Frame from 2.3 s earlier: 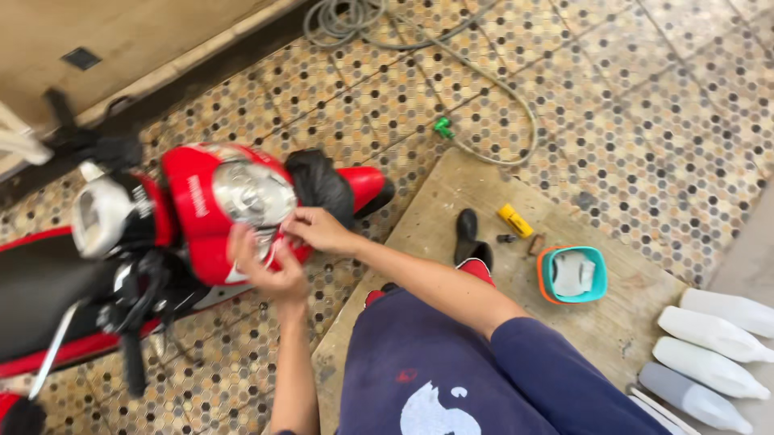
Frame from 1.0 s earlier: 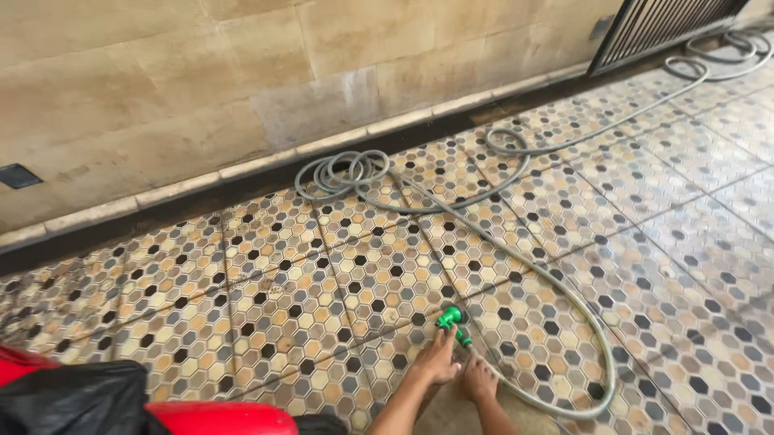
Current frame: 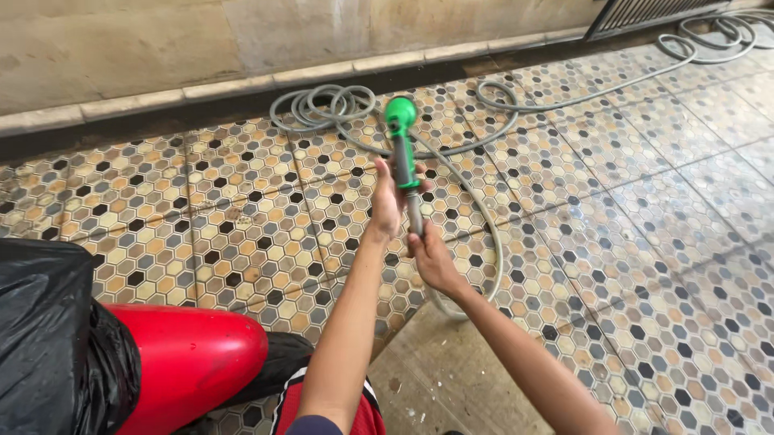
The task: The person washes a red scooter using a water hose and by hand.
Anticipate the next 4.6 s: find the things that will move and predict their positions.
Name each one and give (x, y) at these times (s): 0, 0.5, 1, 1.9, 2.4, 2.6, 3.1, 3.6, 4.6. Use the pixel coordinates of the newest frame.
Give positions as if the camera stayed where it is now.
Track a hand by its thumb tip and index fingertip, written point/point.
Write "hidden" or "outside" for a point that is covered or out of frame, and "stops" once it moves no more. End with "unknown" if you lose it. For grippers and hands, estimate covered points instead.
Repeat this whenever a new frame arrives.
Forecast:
grey garden hose with green spray nozzle: (403, 139) (443, 182) (518, 165) (527, 180) (536, 187) (528, 193) (742, 193) outside hidden
left hand: (383, 159)/(415, 149) (435, 221)/(419, 200) (496, 317)/(471, 330) (386, 285)/(386, 275) (397, 315)/(402, 306) (398, 307)/(401, 304) (425, 335)/(438, 324) (607, 377)/(555, 355) outside
right hand: (419, 230)/(417, 227) (424, 211)/(424, 201) (494, 191)/(493, 187) (506, 208)/(508, 208) (514, 215)/(512, 214) (513, 217)/(510, 207) (725, 207)/(709, 194) unknown

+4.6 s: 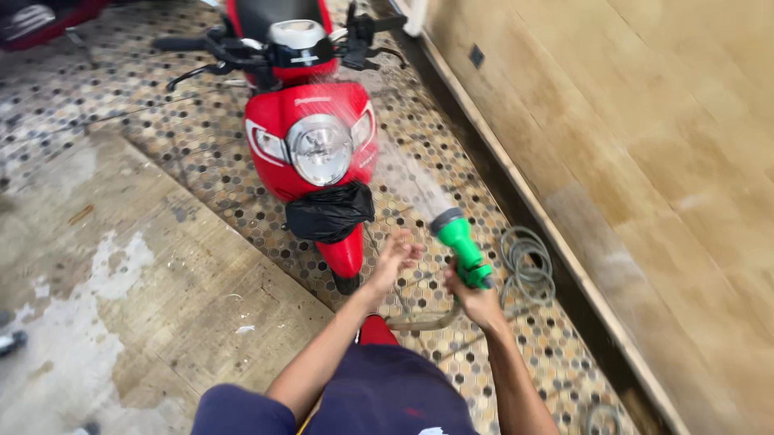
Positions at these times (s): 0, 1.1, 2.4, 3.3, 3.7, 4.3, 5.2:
grey garden hose with green spray nozzle: (464, 249) (602, 250) (483, 143) (508, 141) (507, 150) (485, 161) (494, 119)
left hand: (410, 246)/(406, 229) (503, 394)/(489, 394) (480, 277)/(482, 269) (473, 321)/(470, 318) (488, 340)/(483, 341) (475, 359)/(477, 366) (475, 314)/(473, 315)
right hand: (439, 273)/(440, 279) (613, 316)/(624, 315) (493, 175)/(493, 166) (524, 173)/(521, 169) (530, 178)/(528, 173) (502, 199)/(507, 200) (510, 166)/(515, 160)

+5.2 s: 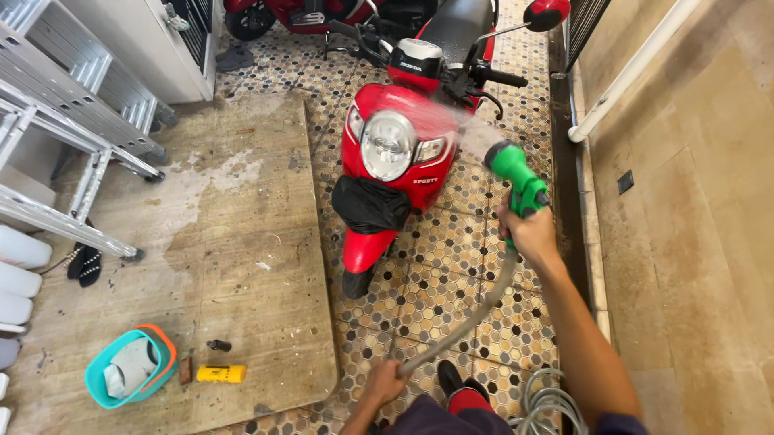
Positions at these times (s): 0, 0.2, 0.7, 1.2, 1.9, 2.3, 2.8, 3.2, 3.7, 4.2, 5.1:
grey garden hose with green spray nozzle: (520, 178) (496, 162) (431, 163) (402, 190) (434, 257) (458, 359) (444, 386) (400, 382) (377, 397) (357, 373) (325, 163)
left hand: (410, 373)/(409, 373) (422, 339)/(422, 337) (384, 334)/(386, 331) (358, 345)/(359, 347) (345, 390)/(344, 389) outside outside outside outside outside outside
right hand: (493, 213)/(499, 207) (492, 194)/(491, 185) (431, 188)/(434, 188) (385, 213)/(383, 211) (402, 287)/(404, 281) (422, 403)/(425, 395) (405, 431)/(407, 424) (355, 425)/(356, 419) outside (303, 424)/(302, 419) (271, 235)/(258, 237)

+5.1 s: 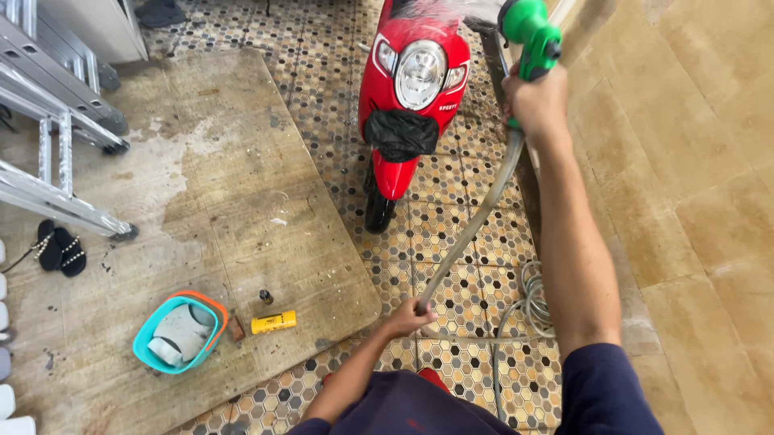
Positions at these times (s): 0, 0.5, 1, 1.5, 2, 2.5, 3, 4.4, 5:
grey garden hose with green spray nozzle: (535, 34) outside outside outside outside outside outside outside outside
left hand: (437, 318)/(429, 316) (470, 269)/(463, 283) (552, 195)/(546, 203) (579, 155)/(572, 174) (576, 99)/(574, 116) (535, 4)/outside outside outside outside
right hand: (506, 89)/(505, 89) (553, 25)/(552, 21) outside outside outside outside outside outside outside

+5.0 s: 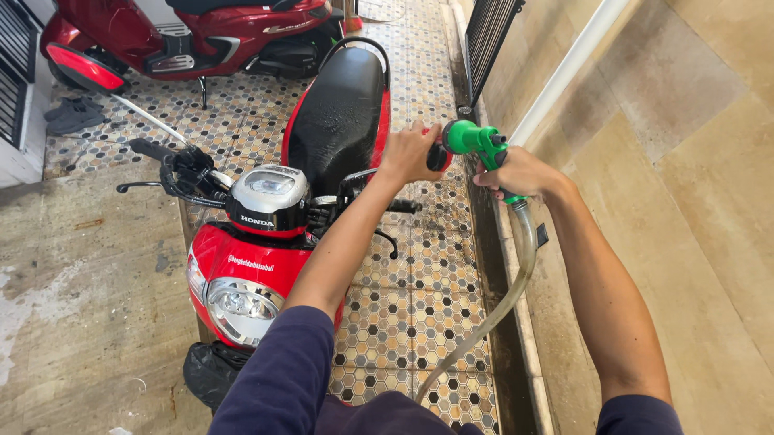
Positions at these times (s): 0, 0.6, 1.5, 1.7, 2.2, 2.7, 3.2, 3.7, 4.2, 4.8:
grey garden hose with green spray nozzle: (479, 141) (488, 149) (483, 145) (457, 156) (432, 181) (409, 212) (370, 203) (343, 204) (315, 178) (308, 182)
left hand: (440, 180)/(441, 129) (452, 160)/(439, 144) (437, 181)/(406, 145) (427, 181)/(399, 148) (359, 198)/(348, 187) (359, 227)/(329, 200) (359, 244)/(332, 212) (319, 227)/(305, 198) (310, 202)/(259, 175) (302, 176)/(300, 178)
right hand: (479, 183)/(478, 176) (484, 190)/(484, 184) (479, 185)/(482, 182) (462, 198)/(460, 193) (440, 218)/(437, 212) (424, 244)/(422, 240) (389, 233)/(385, 232) (364, 239)/(363, 236) (328, 212)/(328, 206) (324, 212)/(323, 208)

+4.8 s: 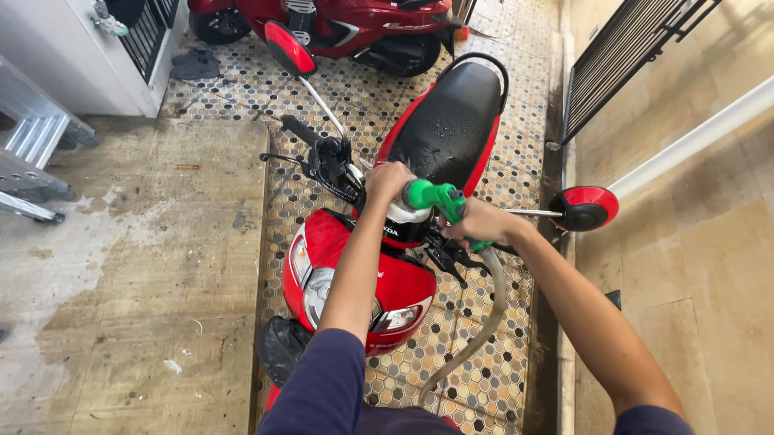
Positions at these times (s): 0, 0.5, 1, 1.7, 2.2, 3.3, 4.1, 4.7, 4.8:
grey garden hose with green spray nozzle: (437, 197) (440, 203) (406, 189) (340, 158) (335, 163) (337, 88) (330, 35) (326, 26) (323, 27)
left hand: (412, 182)/(406, 182) (380, 209)/(363, 187) (383, 210)/(352, 187) (350, 176)/(309, 149) (295, 142)/(292, 144) (301, 77)/(303, 72) outside/(272, 14) outside/(273, 30) outside/(272, 35)
right hand: (445, 232)/(442, 226) (451, 240)/(449, 232) (417, 230)/(416, 224) (346, 195)/(349, 190) (341, 198)/(345, 196) (346, 132)/(345, 126) (334, 81)/(336, 74) (332, 76)/(331, 68) (328, 74)/(326, 65)

